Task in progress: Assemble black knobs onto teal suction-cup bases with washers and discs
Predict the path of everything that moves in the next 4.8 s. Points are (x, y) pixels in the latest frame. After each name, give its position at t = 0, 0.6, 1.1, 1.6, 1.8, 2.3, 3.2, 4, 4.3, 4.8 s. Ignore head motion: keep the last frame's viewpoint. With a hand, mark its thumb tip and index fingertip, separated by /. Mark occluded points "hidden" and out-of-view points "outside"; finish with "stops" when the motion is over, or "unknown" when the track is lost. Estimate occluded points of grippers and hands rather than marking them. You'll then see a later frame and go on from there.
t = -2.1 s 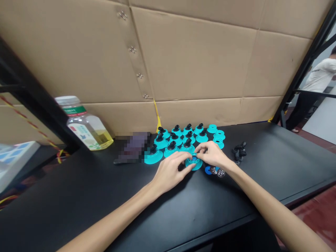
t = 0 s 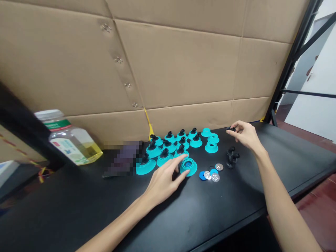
black knob: (233, 130) (192, 151) (189, 158) (189, 157) (189, 157) (190, 158) (187, 161) stops
left hand: (187, 170)/(187, 156) (187, 170)/(184, 151) stops
right hand: (227, 131)/(232, 131) (187, 156)/(190, 157) (184, 162)/(187, 162) (186, 161)/(187, 161) (185, 161)/(188, 162) (185, 159)/(191, 162) (184, 160)/(189, 161) (189, 165)/(185, 163) stops

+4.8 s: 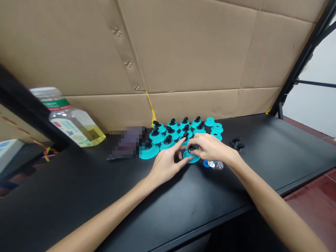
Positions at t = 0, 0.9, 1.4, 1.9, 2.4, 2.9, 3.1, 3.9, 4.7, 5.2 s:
right hand: (193, 150)/(189, 150) (189, 149)/(193, 146) (184, 147)/(194, 148) (183, 146)/(201, 151) (190, 145)/(189, 147) (187, 147)/(201, 151) (182, 147)/(203, 153) (184, 149)/(196, 150) (188, 142)/(198, 148) (191, 150)/(204, 150)

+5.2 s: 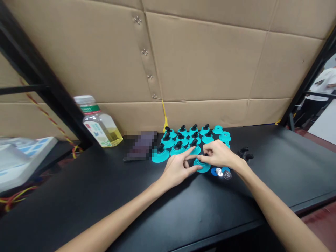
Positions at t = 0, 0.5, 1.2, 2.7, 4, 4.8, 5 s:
left hand: (202, 166)/(195, 147) (200, 169)/(197, 146) (200, 168)/(199, 147) (200, 168)/(200, 147) (201, 170)/(201, 151) (201, 171)/(200, 148) (203, 171)/(200, 147)

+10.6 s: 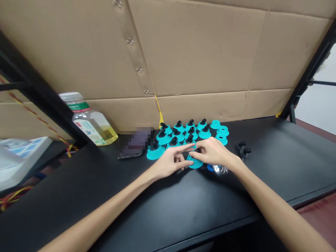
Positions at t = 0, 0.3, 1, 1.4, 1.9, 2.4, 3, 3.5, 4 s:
teal suction-cup base: (195, 160) (195, 160) (196, 159) (193, 158) (191, 157) stops
black knob: (198, 150) (198, 150) (199, 149) (197, 149) (197, 149) (193, 147) stops
right hand: (194, 152)/(203, 157) (193, 152)/(203, 157) (195, 151)/(202, 156) (193, 151)/(201, 156) (191, 150)/(201, 151) (191, 144)/(202, 151) (189, 146)/(200, 152) (188, 145)/(200, 151) (187, 147)/(196, 152)

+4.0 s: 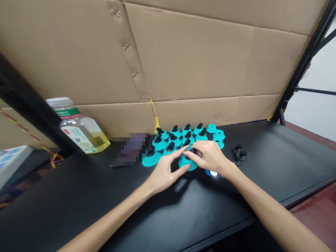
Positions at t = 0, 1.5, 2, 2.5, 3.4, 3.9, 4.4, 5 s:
teal suction-cup base: (187, 162) (186, 158) (183, 159) (184, 157) (207, 146) (200, 150) stops
black knob: (189, 155) (189, 152) (188, 153) (188, 152) (208, 138) (203, 143) stops
left hand: (191, 165)/(191, 147) (190, 160)/(188, 143) (191, 161)/(188, 140) (192, 160)/(188, 137) (187, 154)/(188, 148) (191, 162)/(193, 163) (195, 168)/(200, 162) (203, 180)/(205, 163)
right hand: (186, 153)/(194, 157) (184, 152)/(193, 153) (187, 150)/(195, 157) (187, 148)/(199, 157) (205, 134)/(218, 143) (196, 142)/(207, 147) (213, 123)/(215, 124) (212, 132)/(212, 128)

